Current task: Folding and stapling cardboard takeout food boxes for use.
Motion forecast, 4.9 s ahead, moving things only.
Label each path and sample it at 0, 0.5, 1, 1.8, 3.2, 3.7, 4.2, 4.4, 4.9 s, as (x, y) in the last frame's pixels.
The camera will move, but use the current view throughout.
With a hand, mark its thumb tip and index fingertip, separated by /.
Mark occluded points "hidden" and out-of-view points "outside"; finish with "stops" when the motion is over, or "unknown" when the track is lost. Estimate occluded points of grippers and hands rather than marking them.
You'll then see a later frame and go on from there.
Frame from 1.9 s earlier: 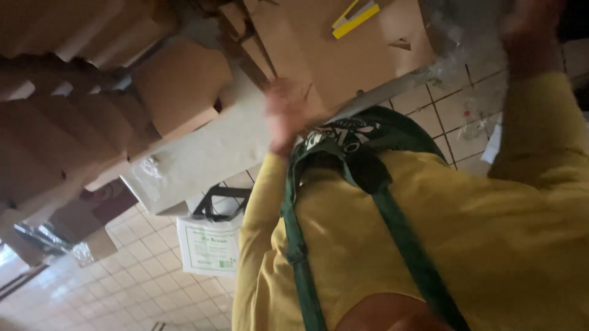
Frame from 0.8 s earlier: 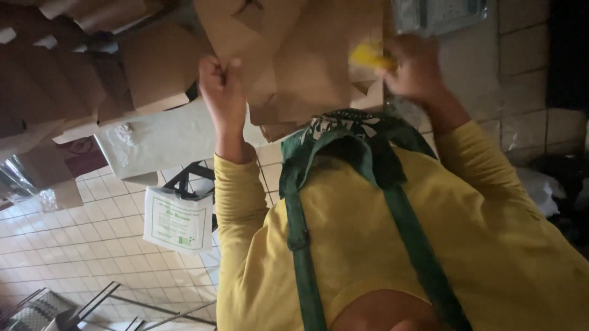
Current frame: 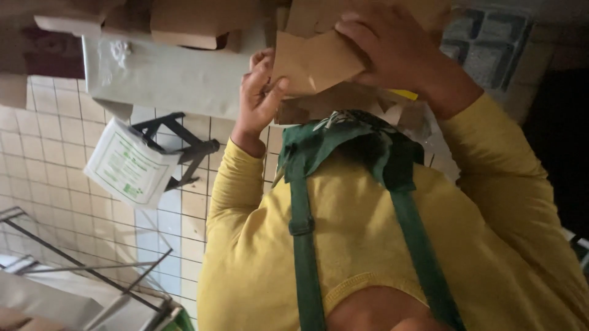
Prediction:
yellow stapler: (403, 93) (403, 93) (403, 93) (403, 93) (409, 64) hidden hidden hidden (383, 70)
brown cardboard takeout box: (322, 46) (335, 49) (350, 49) (381, 38) (379, 44) (369, 36) (373, 35) (372, 34) (348, 40)
left hand: (288, 79)/(288, 61) (325, 40)/(315, 39) (339, 30)/(340, 24) (360, 53)/(367, 34) (376, 27)/(372, 16) (404, 54)/(411, 31) (388, 57)/(384, 53) (389, 61)/(378, 66) (270, 16)/(276, 28)
right hand: (355, 77)/(341, 34) (350, 51)/(343, 37) (361, 51)/(367, 55) (404, 20)/(408, 19) (411, 84)/(416, 61) unknown

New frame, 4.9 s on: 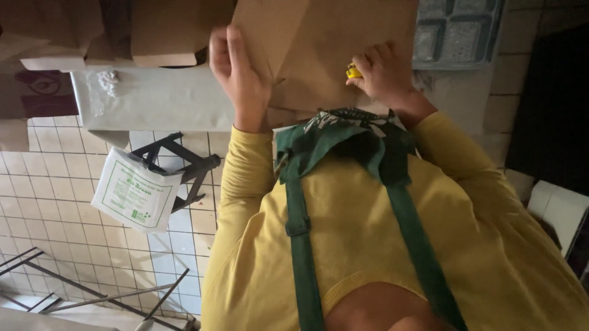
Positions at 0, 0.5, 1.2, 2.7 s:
yellow stapler: (354, 72) (341, 69) stops
brown cardboard takeout box: (318, 46) (311, 15) (317, 39) (347, 35)
left hand: (236, 32)/(245, 43) (263, 46)/(246, 28) (303, 37)/(291, 31) (334, 40)/(332, 33)
right hand: (348, 83)/(354, 56) (370, 30)/(376, 16) (323, 74)/(326, 41) unknown

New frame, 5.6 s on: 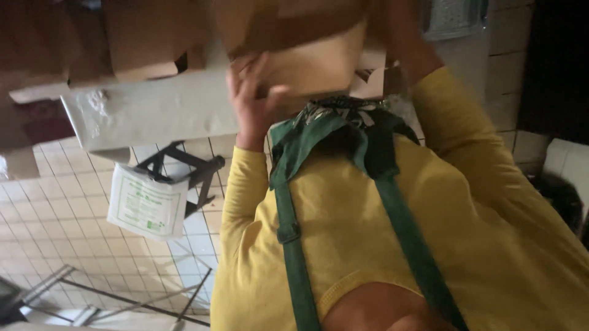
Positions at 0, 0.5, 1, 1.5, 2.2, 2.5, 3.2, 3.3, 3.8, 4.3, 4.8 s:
brown cardboard takeout box: (294, 46) (280, 59) (279, 59) (277, 62) (286, 63) (301, 58) (293, 45) stops
clear plastic compartment tray: hidden hidden hidden hidden hidden hidden hidden hidden (435, 40) (410, 48) (412, 49)
stack of clear plastic trays: (453, 17) (438, 35) (425, 38) (420, 33) (425, 35) (435, 39) (436, 63) (439, 68) (442, 72) (470, 45) (471, 45)
left hand: (293, 87)/(270, 57) (249, 70)/(242, 82) (248, 73)/(239, 84) (247, 77)/(237, 84) (260, 64)/(257, 60) (293, 63)/(298, 59) (397, 100)/(414, 70) (391, 101)/(400, 82) (441, 54)/(434, 19) (409, 53)/(405, 13) (412, 54)/(408, 15)
right hand: outside (430, 50)/(437, 48) (439, 53)/(439, 49) (434, 45)/(432, 41) (460, 16)/(457, 26) (475, 11)/(468, 11) (487, 47)/(480, 38) (501, 50)/(495, 39) (443, 60)/(452, 39) (409, 62)/(410, 43) (412, 63)/(415, 47)

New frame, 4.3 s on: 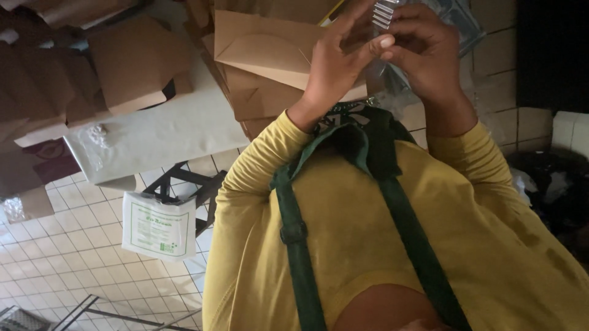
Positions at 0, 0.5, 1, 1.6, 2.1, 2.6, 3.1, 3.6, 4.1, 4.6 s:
brown cardboard takeout box: (269, 44) (269, 44) (269, 44) (269, 44) (285, 45) (298, 60) (307, 60) (322, 46) (301, 33) (279, 40)
clear plastic compartment tray: (385, 37) (387, 38) (390, 37) (349, 44) (301, 19) (301, 45) (315, 52) (325, 40) (316, 49) (330, 52)
stack of clear plastic trays: (446, 28) (450, 27) (450, 26) (425, 40) (415, 22) (343, 44) (343, 44) (343, 44) (343, 44) hidden
left hand: (384, 43)/(375, 2) (388, 43)/(380, 3) (388, 44)/(379, 3) (317, 15)/(318, 15) (248, 3)/(247, 9) (244, 40)/(243, 30) (255, 48)/(253, 43) (273, 53)/(258, 45) (269, 56)/(235, 33) (252, 69)/(205, 43)
right hand: (385, 52)/(384, 32) (389, 52)/(389, 36) (390, 53)/(390, 39) (525, 3)/outside (424, 61)/(428, 58) outside (326, 22)/(318, 18) outside (321, 22)/(331, 17) (372, 48)/(373, 22)

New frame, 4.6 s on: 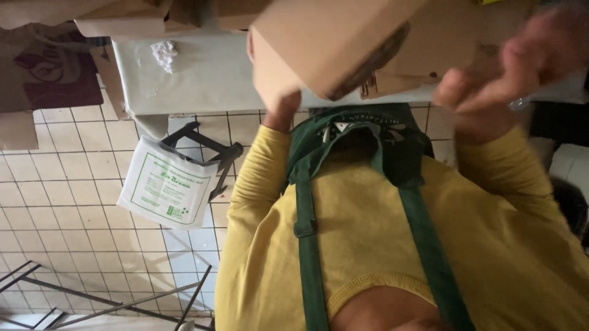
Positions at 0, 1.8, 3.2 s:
brown cardboard takeout box: (327, 41) (241, 20) (241, 20)
brown cardboard takeout box: (433, 46) (411, 51) (425, 28)
clear plastic compartment tray: (373, 63) (260, 60) (260, 60)
stack of clear plastic trays: hidden (495, 80) outside
left hand: (297, 63)/(256, 28) (410, 96)/(420, 84) (367, 40)/(363, 28)
right hand: (418, 66)/(426, 42) (490, 78)/(486, 82) (403, 46)/(399, 23)

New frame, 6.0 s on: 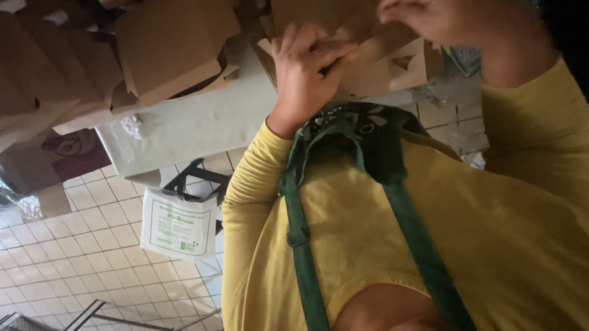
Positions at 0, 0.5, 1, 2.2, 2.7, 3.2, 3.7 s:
yellow stapler: hidden hidden hidden (396, 18) (403, 30) (466, 25) (365, 42)
brown cardboard takeout box: (345, 37) (359, 32) (372, 35) (349, 33) (355, 36) (362, 35) (317, 30)
left hand: (352, 53)/(351, 45) (353, 70)/(356, 56) (360, 38)/(358, 10) (377, 65)/(384, 39) (370, 67)/(363, 62) (330, 54)/(329, 49) (235, 66)/(243, 76)
right hand: (398, 24)/(397, 22) (457, 13)/(437, 8) (452, 23)/(451, 35) (408, 4)/(400, 16) (413, 12)/(406, 23) (465, 58)/(466, 41) (361, 30)/outside

